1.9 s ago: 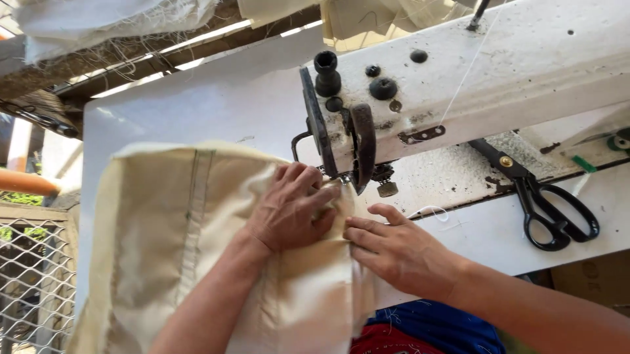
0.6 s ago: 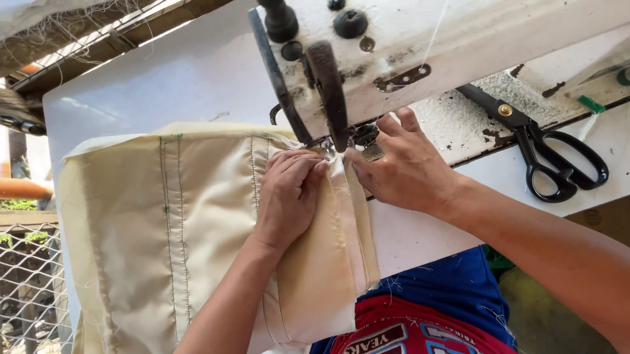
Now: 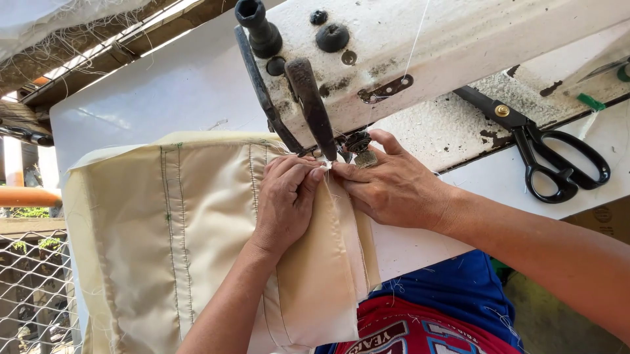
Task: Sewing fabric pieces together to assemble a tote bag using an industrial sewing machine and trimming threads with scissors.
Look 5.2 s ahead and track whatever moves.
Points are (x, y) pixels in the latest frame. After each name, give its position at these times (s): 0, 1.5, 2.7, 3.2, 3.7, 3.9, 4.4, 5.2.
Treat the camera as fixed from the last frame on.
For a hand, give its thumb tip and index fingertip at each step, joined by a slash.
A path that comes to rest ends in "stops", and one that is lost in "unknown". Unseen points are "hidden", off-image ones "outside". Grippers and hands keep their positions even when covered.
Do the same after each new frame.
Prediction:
cream tote bag with green handles: (222, 256) (215, 243) (211, 249) (219, 248) (215, 306) (213, 318) (203, 349) outside
left hand: (322, 169)/(324, 173) (339, 175)/(336, 174) (332, 195)/(327, 176) outside outside outside outside outside
right hand: (354, 188)/(347, 184) (349, 221)/(345, 208) (348, 215)/(340, 195) (356, 321)/(347, 294) outside outside outside outside

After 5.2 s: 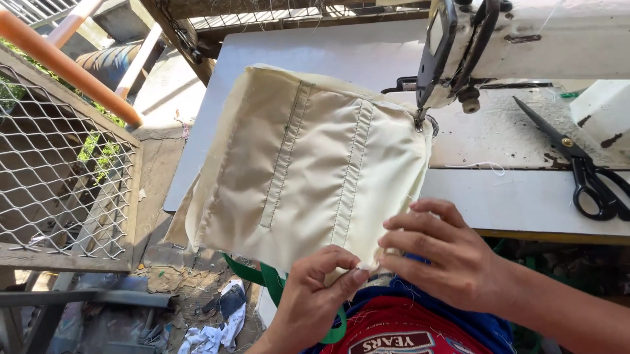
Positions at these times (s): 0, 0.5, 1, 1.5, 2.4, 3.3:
cream tote bag with green handles: (310, 169) (307, 167) (315, 171) (324, 178) (319, 179) (323, 184)
left hand: (366, 270)/(365, 277) (374, 269)/(365, 269) (368, 269)/(358, 259) (385, 235)/(385, 217) (411, 184)/(415, 173) (422, 204)/(428, 183)
right hand: (389, 267)/(384, 259) (389, 273)/(383, 264) (420, 297)/(419, 287) (423, 307)/(418, 292) (417, 315)/(401, 305) (442, 308)/(422, 306)

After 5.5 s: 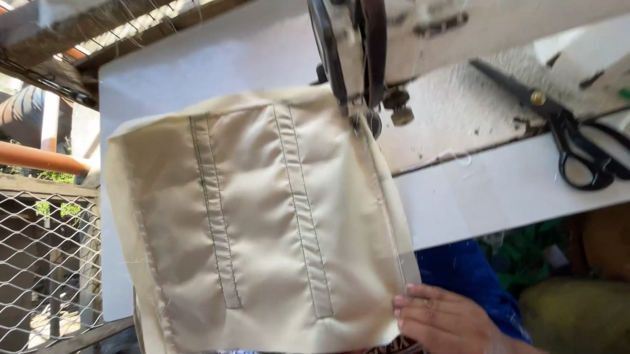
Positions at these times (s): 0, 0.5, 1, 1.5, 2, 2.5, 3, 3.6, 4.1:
cream tote bag with green handles: (261, 224) (258, 223) (248, 195) (188, 129) (204, 112) (206, 119) (200, 135) (194, 116) (191, 112)
right hand: (407, 346)/(397, 331) (415, 350)/(397, 340) (413, 305)/(398, 296) (325, 199)/(316, 205) (355, 160)/(343, 152) (350, 181)/(348, 179) (355, 205)/(342, 199) (345, 195)/(334, 181) (342, 218)/(338, 174)

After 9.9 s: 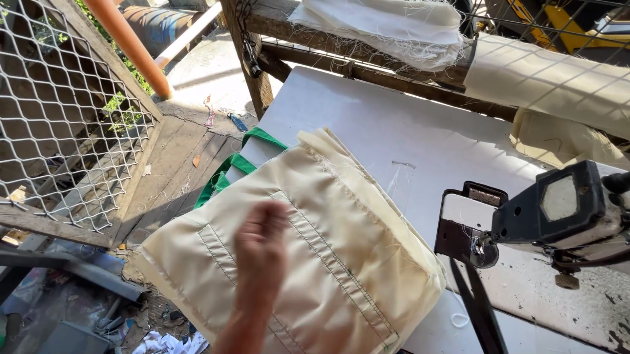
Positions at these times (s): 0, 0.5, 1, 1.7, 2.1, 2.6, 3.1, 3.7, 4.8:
black tailor scissors: hidden hidden (499, 318) (451, 267) (450, 264) (427, 247) (408, 233) (380, 211) (367, 203)
left hand: (282, 217)/(285, 220) (404, 252)/(400, 242) (397, 224)/(395, 223) (394, 208)/(389, 209) (338, 122)/(333, 111) (357, 180)/(349, 185) (348, 160)/(341, 164) (346, 156)/(341, 159) (302, 179)/(285, 152)

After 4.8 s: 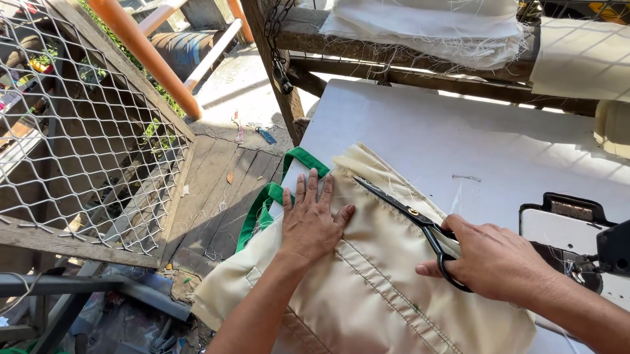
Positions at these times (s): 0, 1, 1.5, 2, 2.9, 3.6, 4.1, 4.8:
cream tote bag with green handles: (354, 280) (354, 280) (354, 280) (360, 285) (272, 249) (417, 243) (362, 227) (372, 233)
black tailor scissors: (423, 220) (578, 333) hidden hidden outside stops
left hand: (351, 202)/(328, 172) (387, 253)/(401, 220) (294, 148)/(283, 119) (351, 177)/(352, 178) unknown
right hand: (415, 268)/(448, 233) outside/(581, 328) unknown

